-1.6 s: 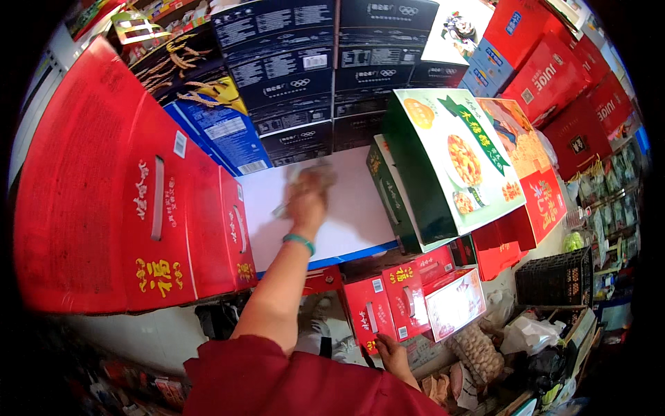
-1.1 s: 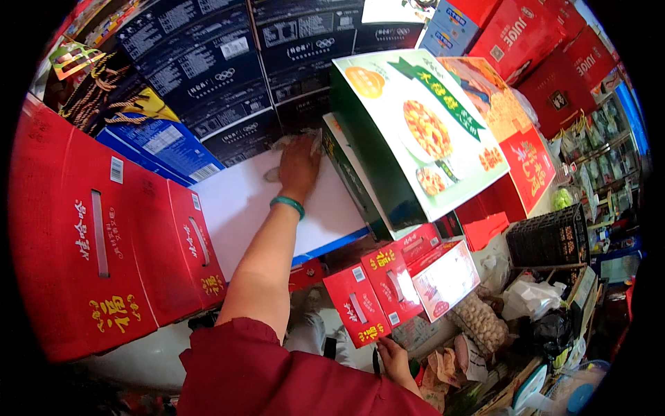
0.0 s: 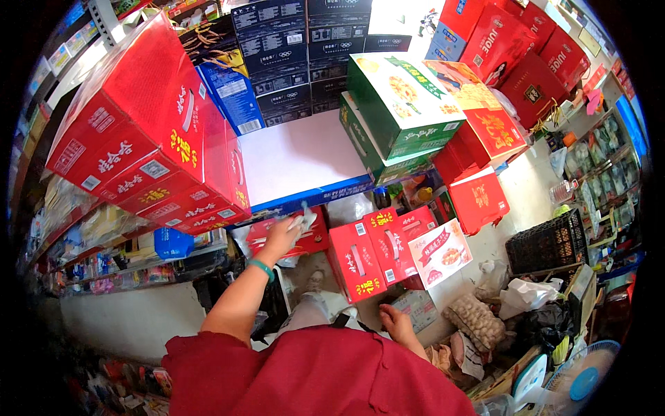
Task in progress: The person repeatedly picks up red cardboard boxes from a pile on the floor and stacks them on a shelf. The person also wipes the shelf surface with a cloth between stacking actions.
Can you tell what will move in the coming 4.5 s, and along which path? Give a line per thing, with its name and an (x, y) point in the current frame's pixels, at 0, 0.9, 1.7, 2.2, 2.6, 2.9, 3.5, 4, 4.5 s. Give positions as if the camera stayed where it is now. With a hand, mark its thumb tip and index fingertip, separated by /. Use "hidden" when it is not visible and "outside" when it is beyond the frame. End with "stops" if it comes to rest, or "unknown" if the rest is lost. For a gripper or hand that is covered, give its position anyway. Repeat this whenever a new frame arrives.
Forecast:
pale grey cleaning cloth: (302, 219) (328, 260) (330, 262) (319, 251) (253, 175) (257, 162) (325, 144) (342, 135) (348, 152)
left hand: (297, 228)/(299, 222) (298, 254)/(309, 244) (289, 260)/(293, 252) (292, 241)/(317, 236) (285, 189)/(261, 177) (286, 174)/(261, 162) (333, 172)/(325, 152) (353, 160)/(348, 144) (362, 178)/(354, 160)
right hand: (382, 314)/(382, 309) (350, 261)/(351, 263) (376, 255)/(376, 254) (317, 288)/(316, 271) (354, 270)/(353, 267) (372, 275)/(370, 275) (369, 267)/(365, 267) (379, 286)/(376, 286) (378, 296)/(376, 295)

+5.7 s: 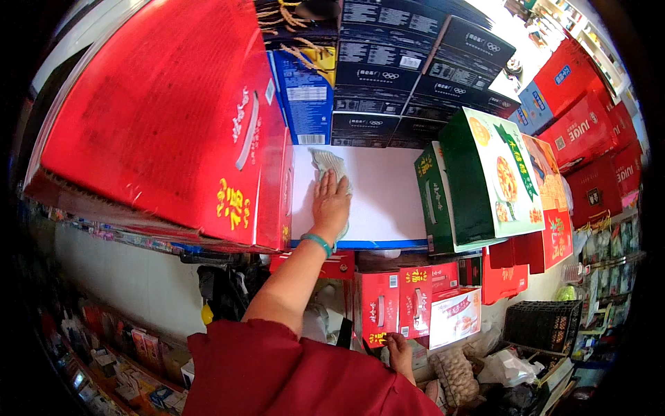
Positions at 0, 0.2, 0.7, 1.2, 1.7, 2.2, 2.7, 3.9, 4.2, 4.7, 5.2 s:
pale grey cleaning cloth: (328, 168) (341, 180) (323, 212) (322, 211) (324, 212) (325, 212) (319, 192) (330, 155) (400, 156) (415, 232) (340, 265)
left hand: (349, 198)/(347, 180) (347, 208)/(350, 197) (333, 237)/(335, 228) (332, 237)/(336, 227) (332, 238)/(335, 229) (329, 236)/(330, 228) (346, 221)/(331, 197) (360, 179)/(344, 160) (413, 188)/(409, 168) (408, 248)/(415, 241) (326, 255)/(336, 243)
right hand: (390, 339)/(387, 336) (389, 343)/(387, 341) (393, 356)/(391, 353) (385, 359)/(384, 356) (373, 355)/(373, 350) (378, 351)/(378, 348) (373, 365)/(373, 363) (383, 363)/(381, 361) (389, 362)/(387, 360) (387, 362)/(386, 360) (391, 360)/(389, 356)

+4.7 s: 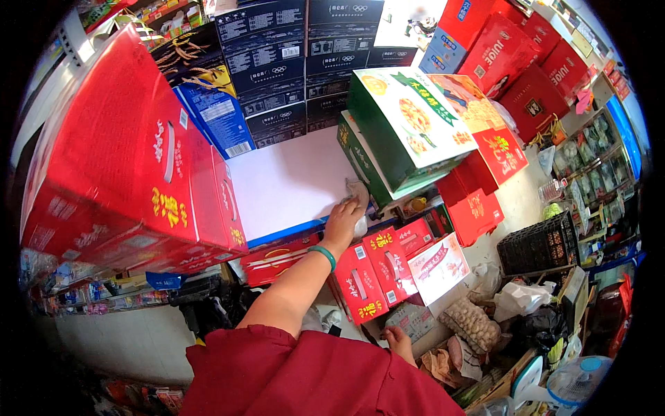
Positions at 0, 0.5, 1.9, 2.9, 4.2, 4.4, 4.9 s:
pale grey cleaning cloth: (357, 200) (291, 248) (115, 283) (92, 276) (166, 358) (198, 345) (257, 317)
red and pink porridge box: (88, 151) (88, 151) (89, 146) (126, 138) (201, 182) (279, 202) (311, 216)
left hand: (356, 216)/(360, 208) (274, 243)/(280, 230) (80, 250)/(71, 230) (38, 209)/(62, 191) (72, 270)/(92, 240) (125, 256)/(169, 231) (230, 242)/(265, 236)
right hand: (387, 332)/(386, 330) (390, 328)/(387, 325) (125, 206)/(137, 152) (145, 76)/(137, 100) (321, 136)/(255, 165) (424, 190)/(366, 198) (380, 208)/(356, 215)

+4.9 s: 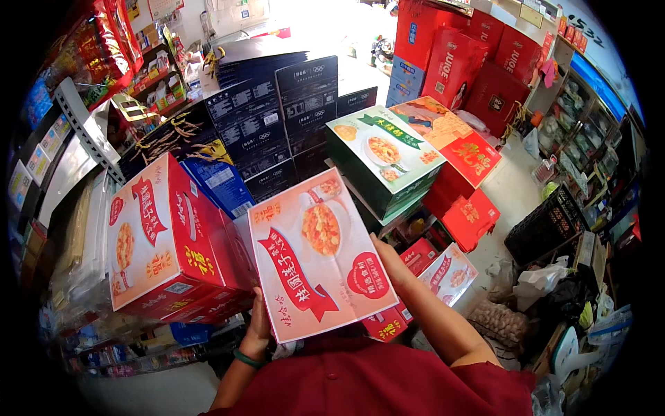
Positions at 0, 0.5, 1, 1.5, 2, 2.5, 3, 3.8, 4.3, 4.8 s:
pale grey cleaning cloth: (285, 348) (293, 333) (289, 310) (304, 305) (306, 294) (248, 337) (195, 343) (194, 341) (204, 360) (247, 348)
red and pink porridge box: (317, 255) (315, 257) (314, 241) (319, 233) (317, 220) (317, 213) stops
red and pink porridge box: (161, 237) (161, 237) (161, 237) (161, 237) (161, 237) (161, 237) (158, 242) (183, 237) (201, 251) (300, 239)
left hand: (252, 287)/(280, 278) (264, 282)/(283, 278) (269, 260)/(279, 255) (285, 262)/(282, 256) (288, 248)/(286, 242) (244, 318)/(229, 306) (156, 314)/(143, 304) (129, 294)/(149, 278) (140, 308)/(160, 291) (221, 290)/(239, 263)
right hand: (372, 235)/(354, 246) (353, 236)/(340, 245) (352, 212)/(340, 226) (354, 226)/(360, 214) (352, 221)/(361, 209) (286, 226)/(284, 213) (209, 225)/(207, 219) (209, 193)/(197, 208) (237, 212)/(225, 210) (356, 227)/(342, 221)

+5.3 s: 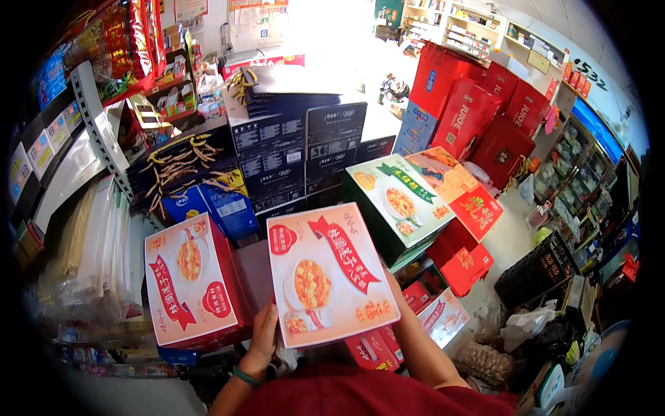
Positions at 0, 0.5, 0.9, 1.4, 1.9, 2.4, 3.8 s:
pale grey cleaning cloth: (285, 357) (295, 326) (304, 332) (306, 337) (265, 343) (194, 303) (176, 243)
red and pink porridge box: (330, 274) (323, 242) (325, 241) (322, 236) stops
left hand: (273, 305)/(283, 290) (277, 272)/(277, 257) (286, 287)/(283, 275) (300, 297)/(287, 279) (236, 312)/(240, 298) (164, 341)/(150, 335) (168, 335)/(163, 325)
right hand: (377, 261)/(360, 261) (370, 225)/(354, 236) (396, 270)/(381, 266) (409, 274)/(404, 269) (277, 352)/(261, 316) (214, 316)/(196, 285) (183, 249)/(182, 230)

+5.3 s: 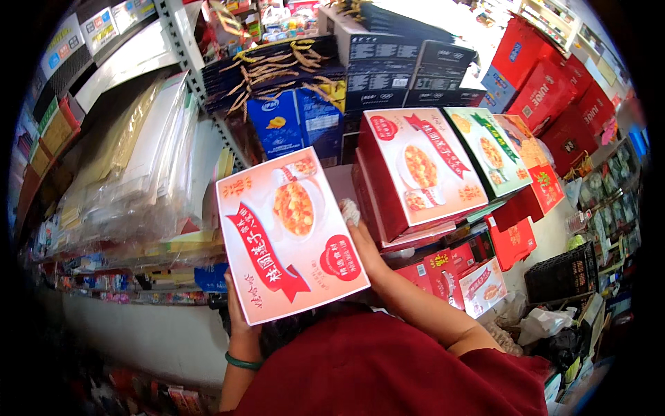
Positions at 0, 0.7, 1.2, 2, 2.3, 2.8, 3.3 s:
pale grey cleaning cloth: (350, 212) (359, 208) (480, 151) (521, 139) (531, 137) (506, 152) (292, 220)
red and pink porridge box: (291, 235) (294, 235) (411, 172) (441, 134) (441, 131) (416, 139) (416, 139)
left hand: (226, 274)/(248, 259) (223, 285)/(246, 266) (317, 175)/(352, 165) (378, 129)/(399, 128) (387, 130)/(387, 125) (374, 167)/(355, 151) (249, 257)/(242, 252)
right hand: (349, 221)/(339, 213) (357, 220)/(355, 207) (484, 165)/(468, 152) (490, 131)/(472, 126) (539, 140)/(523, 131) (514, 177)/(497, 151) (297, 251)/(284, 227)

